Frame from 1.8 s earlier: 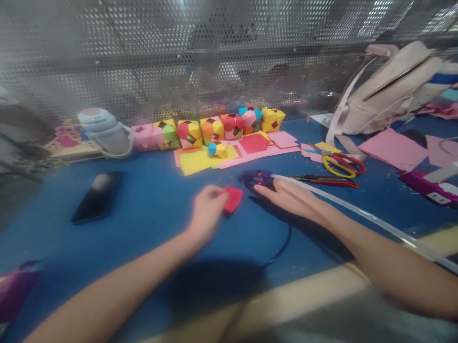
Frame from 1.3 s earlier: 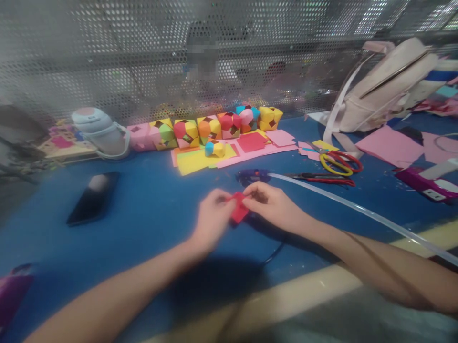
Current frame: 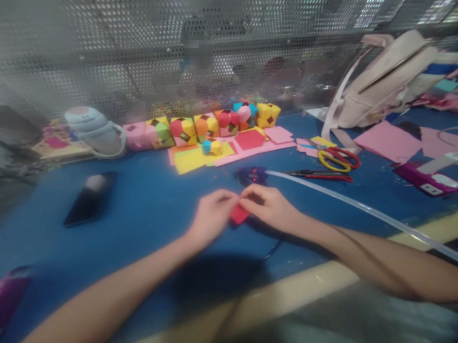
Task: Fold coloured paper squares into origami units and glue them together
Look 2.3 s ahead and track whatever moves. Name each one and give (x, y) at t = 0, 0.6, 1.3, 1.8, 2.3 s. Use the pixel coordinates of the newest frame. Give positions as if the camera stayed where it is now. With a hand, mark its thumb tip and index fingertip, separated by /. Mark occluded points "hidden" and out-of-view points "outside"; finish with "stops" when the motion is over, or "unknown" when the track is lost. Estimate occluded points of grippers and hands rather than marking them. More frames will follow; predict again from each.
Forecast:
red folded origami unit: (239, 213) (236, 203) (233, 201) (240, 208) (237, 203)
left hand: (238, 199)/(239, 203) (231, 198)/(232, 199) (228, 197)/(232, 197) (237, 202)/(243, 203) (234, 196)/(239, 193)
right hand: (242, 201)/(243, 205) (242, 199)/(242, 204) (242, 199)/(242, 206) (245, 200)/(249, 211) (242, 198)/(250, 210)

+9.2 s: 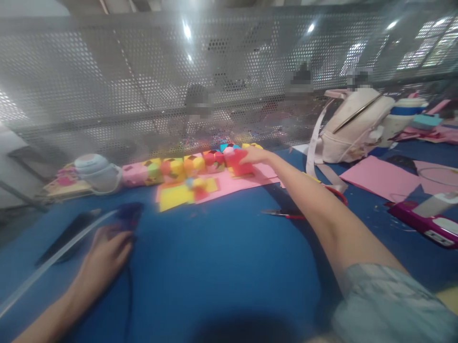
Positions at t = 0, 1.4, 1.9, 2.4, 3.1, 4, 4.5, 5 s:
red paper squares: (238, 159) hidden (256, 181) (256, 177) (251, 180) stops
yellow paper square: hidden (238, 169) (238, 169) (238, 169) (238, 169) (236, 170) (250, 159) (236, 169)
left hand: (130, 239)/(132, 236) (232, 272)/(226, 276) (260, 233)/(250, 236) (261, 226)/(254, 229) (260, 228)/(254, 231) (244, 229)/(242, 232) stops

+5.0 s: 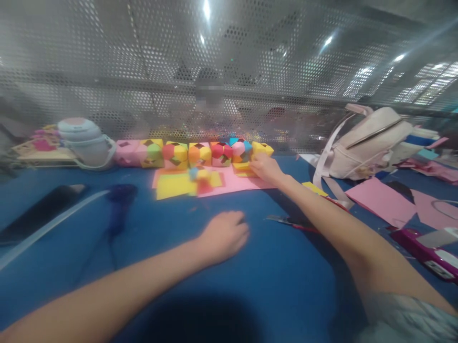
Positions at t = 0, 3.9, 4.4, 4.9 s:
right hand: (251, 165)/(252, 169) (243, 175)/(245, 175) unknown

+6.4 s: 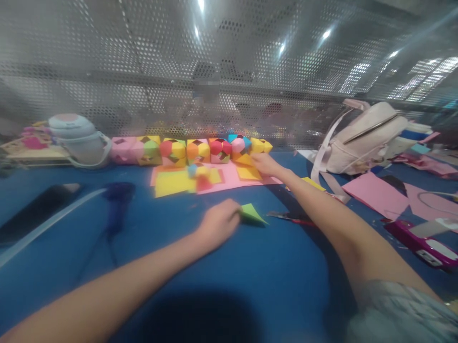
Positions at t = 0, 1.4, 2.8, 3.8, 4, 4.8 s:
green paper square: (251, 213) (243, 208) (243, 219) (244, 166) stops
yellow paper square: (248, 173) (248, 173) (248, 173) (248, 173) (247, 177) (231, 204)
yellow paper square: (245, 160) (249, 172) stops
left hand: (234, 214)/(242, 217) (231, 218)/(234, 221) (223, 218)/(228, 213) (222, 223)/(231, 216) (222, 223)/(231, 218) (220, 215)/(226, 199)
right hand: (250, 160)/(251, 167) (248, 219)/(243, 219) (259, 218)/(243, 220) (255, 166)/(250, 165) (253, 174)/(251, 172) (244, 208)/(241, 210)

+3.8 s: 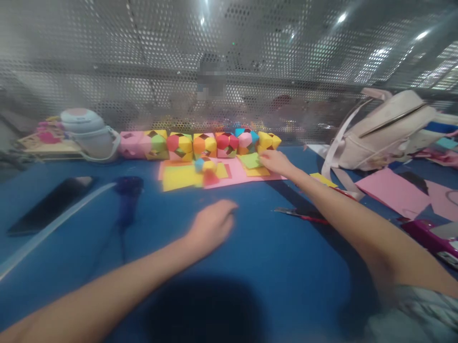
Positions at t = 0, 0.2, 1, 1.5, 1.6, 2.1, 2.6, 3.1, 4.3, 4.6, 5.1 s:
yellow paper square: (258, 172) (254, 172) (239, 198) (245, 208) (244, 209) (246, 211) (245, 212) (246, 219) (266, 259) (266, 246) (254, 242)
yellow paper square: (259, 165) (259, 165) (259, 165) (259, 165) (259, 165) (248, 164) (249, 166) (247, 186) (251, 203) stops
left hand: (229, 217)/(238, 210) (229, 217)/(238, 212) (227, 209)/(233, 193) (228, 214)/(232, 218) (227, 215)/(232, 219) (228, 217)/(232, 221) (228, 217)/(232, 221) (227, 221)/(230, 228) (235, 253)/(238, 252) (246, 258)/(249, 248) (234, 227)/(241, 220)
right hand: (262, 160)/(257, 159) (260, 168)/(258, 166) (251, 203)/(248, 205) (255, 174)/(253, 176) (255, 171)/(252, 171) (250, 166)/(249, 168) (249, 164)/(250, 169) (254, 188)/(255, 194) (269, 214)/(275, 231) (258, 231)/(259, 234) (254, 228)/(250, 226)

